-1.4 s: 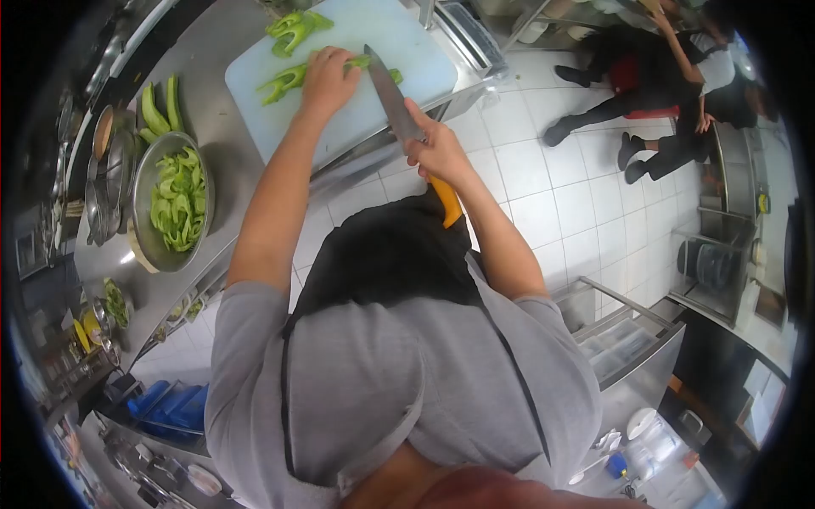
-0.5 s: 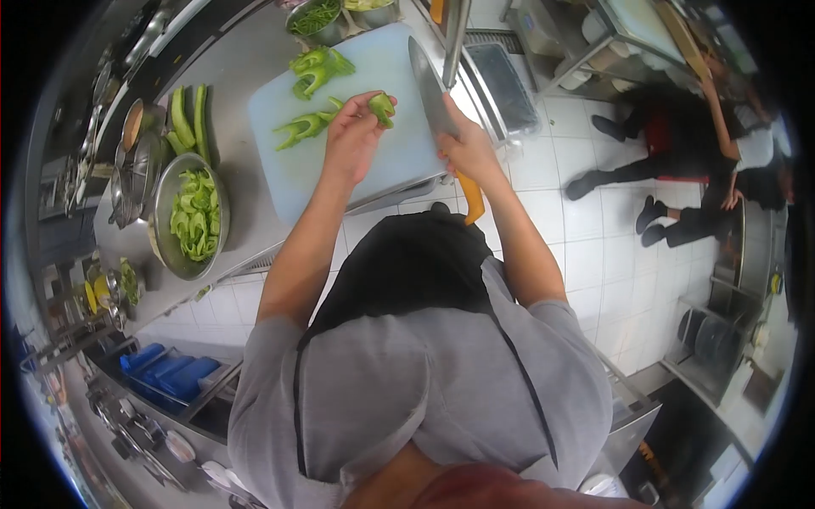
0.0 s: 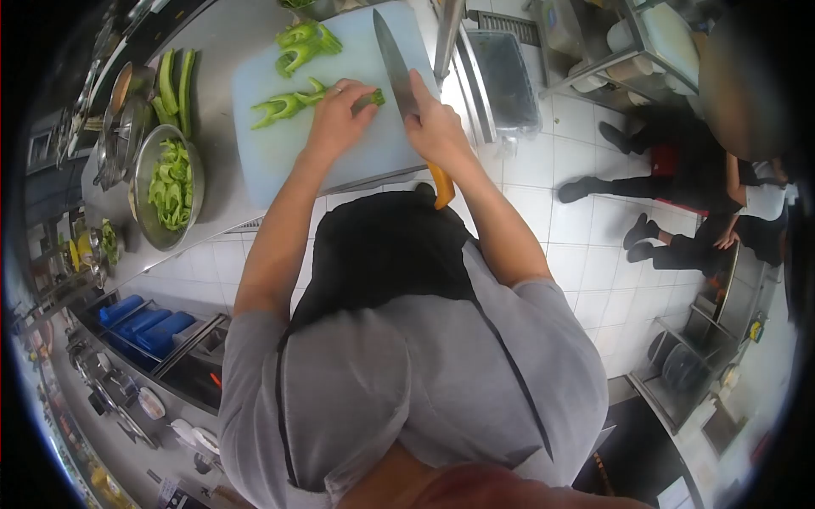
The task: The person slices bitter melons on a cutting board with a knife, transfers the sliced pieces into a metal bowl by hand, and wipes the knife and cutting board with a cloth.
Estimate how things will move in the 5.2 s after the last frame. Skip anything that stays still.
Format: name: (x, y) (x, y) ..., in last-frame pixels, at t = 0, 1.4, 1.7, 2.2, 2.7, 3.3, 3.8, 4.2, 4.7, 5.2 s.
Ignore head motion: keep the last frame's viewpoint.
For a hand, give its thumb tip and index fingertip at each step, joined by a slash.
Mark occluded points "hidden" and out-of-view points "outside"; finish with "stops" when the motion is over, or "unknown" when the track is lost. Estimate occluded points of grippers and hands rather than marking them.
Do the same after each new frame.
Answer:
chef's knife with orange handle: (410, 108) (437, 124) (405, 63) (383, 54) (388, 64) (393, 76) stops
short bitter melon stub: (371, 98) (349, 81) (344, 82) (344, 82) hidden hidden hidden hidden hidden hidden
bunch of bitter melon slices: (306, 46) (306, 46) (306, 46) (306, 46) (286, 46) (292, 67) (245, 46) (158, 156) (176, 176) (176, 176)
bunch of bitter melon slices: (287, 104) (287, 104) (287, 104) (303, 100) (287, 108) (302, 97) (302, 97) (302, 97) (302, 104) (302, 105)
left hand: (370, 107)/(373, 88) (387, 106)/(389, 92) (355, 121)/(350, 104) (319, 109)/(306, 91) (274, 124)/(254, 99) (273, 93)/(275, 76) (221, 55)/(227, 48) (143, 160)/(138, 155) (267, 116)/(268, 85) (272, 110)/(279, 94)
right hand: (414, 119)/(418, 72) (434, 137)/(447, 91) (412, 95)/(410, 57) (356, 95)/(348, 67) (283, 69)/(283, 36) (297, 73)/(285, 63) (236, 64)/(232, 58) (149, 169)/(147, 161) (320, 67)/(329, 55) (289, 136)/(295, 101)

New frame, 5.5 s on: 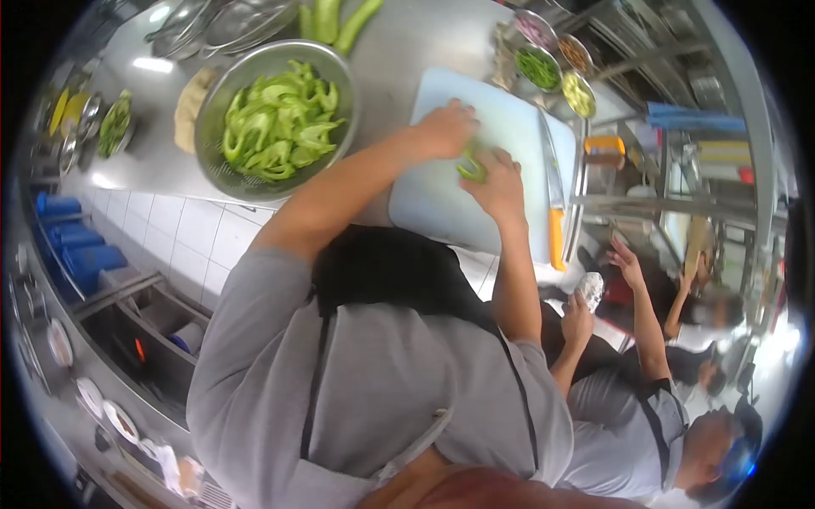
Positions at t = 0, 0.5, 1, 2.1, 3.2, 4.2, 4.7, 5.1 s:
chef's knife with orange handle: (555, 191) (555, 191) (555, 191) (557, 197) (560, 288) (552, 280) (518, 236) (488, 200)
long bitter melon half: (358, 22) (358, 22) (358, 22) (377, 9) (521, 179) (488, 166) (523, 194) (523, 195)
bunch of bitter melon slices: (469, 159) (428, 113) (245, 121) (297, 157) stops
left hand: (456, 140)/(474, 128) (416, 122)/(420, 100) (249, 121)/(247, 95) (376, 19)/(359, 10) (555, 249)/(555, 240) (486, 166)/(487, 144) (464, 187)/(473, 169) (460, 183)/(466, 176)
right hand: (467, 182)/(476, 154) (488, 167)/(498, 150) (353, 88)/(365, 60) (546, 239)/(555, 224) (565, 314)/(573, 301) (552, 311)/(552, 295) (525, 262)/(543, 224) (497, 219)/(516, 183)

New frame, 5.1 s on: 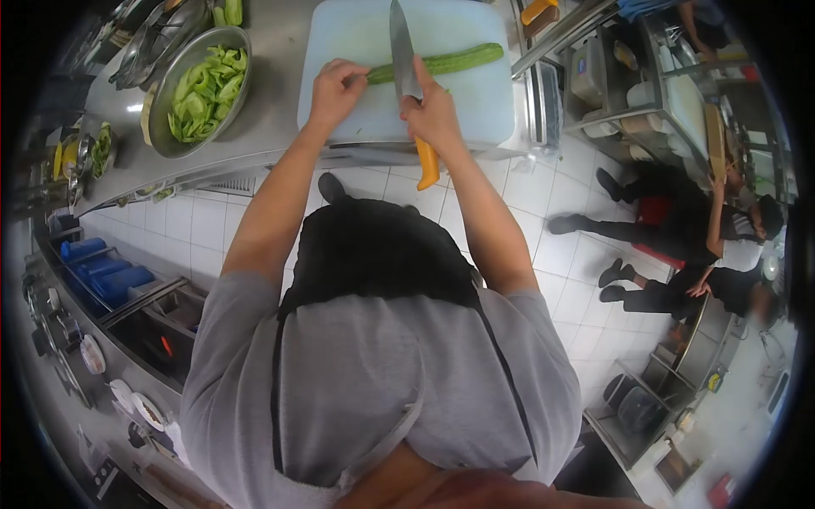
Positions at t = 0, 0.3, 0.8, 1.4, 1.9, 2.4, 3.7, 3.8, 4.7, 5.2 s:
chef's knife with orange handle: (410, 92) (413, 91) (413, 92) (410, 152) (414, 153) (415, 154) (394, 131) (389, 122) (383, 120) (382, 118)
bitter melon tip piece: hidden hidden hidden hidden (338, 54) (327, 59) (342, 95) (337, 94) (307, 73) hidden
left hand: (363, 80)/(366, 72) (362, 77)/(364, 68) (366, 77)/(366, 71) (371, 77)/(369, 66) (323, 52)/(339, 45) (321, 62)/(325, 48) (336, 104)/(341, 95) (333, 105)/(338, 96) (303, 79)/(304, 72) (190, 70)/(182, 73)
right hand: (410, 99)/(420, 59) (411, 98)/(421, 62) (410, 100)/(419, 65) (413, 161)/(412, 117) (415, 166)/(414, 122) (418, 166)/(416, 121) (418, 164)/(415, 144) (409, 156)/(406, 136) (389, 130)/(390, 114) (391, 132)/(390, 110)

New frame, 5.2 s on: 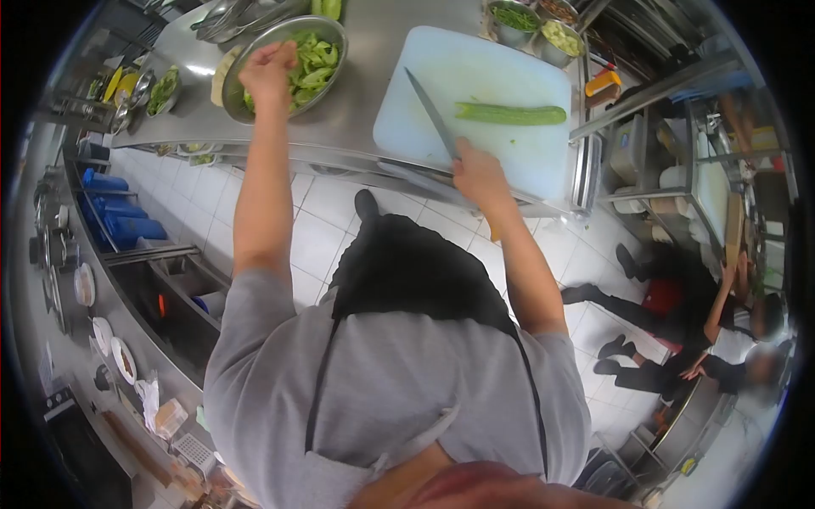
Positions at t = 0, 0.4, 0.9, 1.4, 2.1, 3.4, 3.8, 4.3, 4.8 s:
chef's knife with orange handle: (452, 150) (462, 142) (493, 167) (520, 230) (517, 240) (506, 168) (479, 145) (477, 144) (470, 157)
long bitter melon half: (511, 115) (511, 115) (511, 115) (511, 115) (516, 115) (489, 116) stops
left hand: (291, 44)/(281, 45) (302, 52)/(299, 50) (413, 65)/(407, 60) (458, 106)/(462, 104) (502, 98)/(515, 82) (450, 122)/(454, 103) (434, 120)/(443, 106) (440, 119)/(444, 108) (442, 118)/(443, 106)
right hand: (457, 164)/(461, 145) (482, 163)/(484, 143) (489, 191)/(492, 176) (515, 245)/(516, 230) (510, 259)/(512, 247) (503, 178)/(513, 152) (477, 154)/(492, 119) (474, 152)/(489, 118) (473, 161)/(484, 123)

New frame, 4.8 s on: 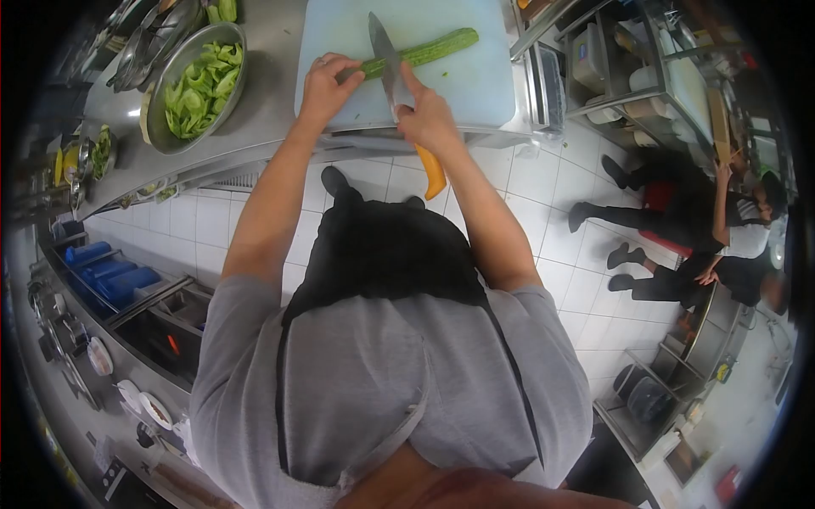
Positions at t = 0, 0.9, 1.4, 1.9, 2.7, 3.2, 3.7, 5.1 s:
chef's knife with orange handle: (401, 104) (424, 89) (422, 109) (442, 144) (443, 109) (452, 160) (461, 95) (473, 92)
long bitter melon half: (413, 56) (426, 54) (424, 52) (436, 50) (435, 50) (439, 47) (442, 55) (449, 54)
left hand: (360, 74)/(358, 62) (376, 73)/(378, 56) (378, 71)/(376, 57) (354, 38)/(354, 23) (395, 65)/(392, 51) (367, 46)/(368, 33) (411, 63)/(414, 49) (428, 64)/(429, 48)
right hand: (405, 107)/(406, 65) (426, 94)/(428, 54) (425, 120)/(427, 78) (448, 160)/(445, 113) (447, 118)/(447, 77) (456, 170)/(451, 123) (463, 102)/(468, 65) (473, 97)/(481, 60)

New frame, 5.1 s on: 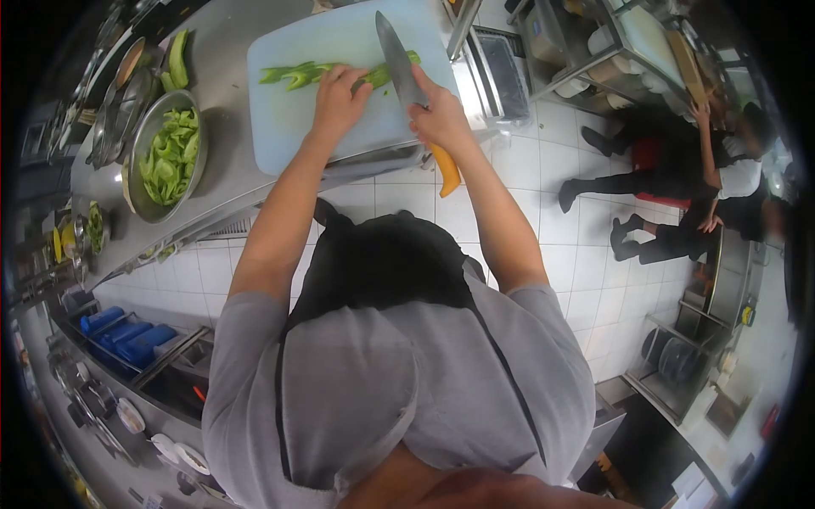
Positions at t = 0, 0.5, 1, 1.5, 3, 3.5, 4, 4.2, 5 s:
chef's knife with orange handle: (415, 103) (410, 108) (410, 160) (429, 102) (444, 124) (436, 101) (430, 117) (420, 143) (444, 112)
long bitter melon half: (386, 71) (384, 73) (391, 70) (392, 73) (405, 68) (405, 77) (405, 78) (409, 79) (417, 86)
left hand: (367, 87)/(365, 71) (367, 88)/(363, 75) (358, 82)/(357, 72) (383, 82)/(381, 65) (398, 77)/(397, 62) (394, 84)/(394, 70) (394, 83)/(393, 71) (391, 81)/(390, 68) (410, 92)/(410, 77)
right hand: (415, 108)/(415, 69) (410, 113)/(409, 73) (413, 171)/(407, 126) (431, 107)/(433, 66) (447, 132)/(452, 88) (434, 106)/(440, 67) (429, 122)/(435, 83) (419, 150)/(423, 109) (443, 119)/(452, 81)

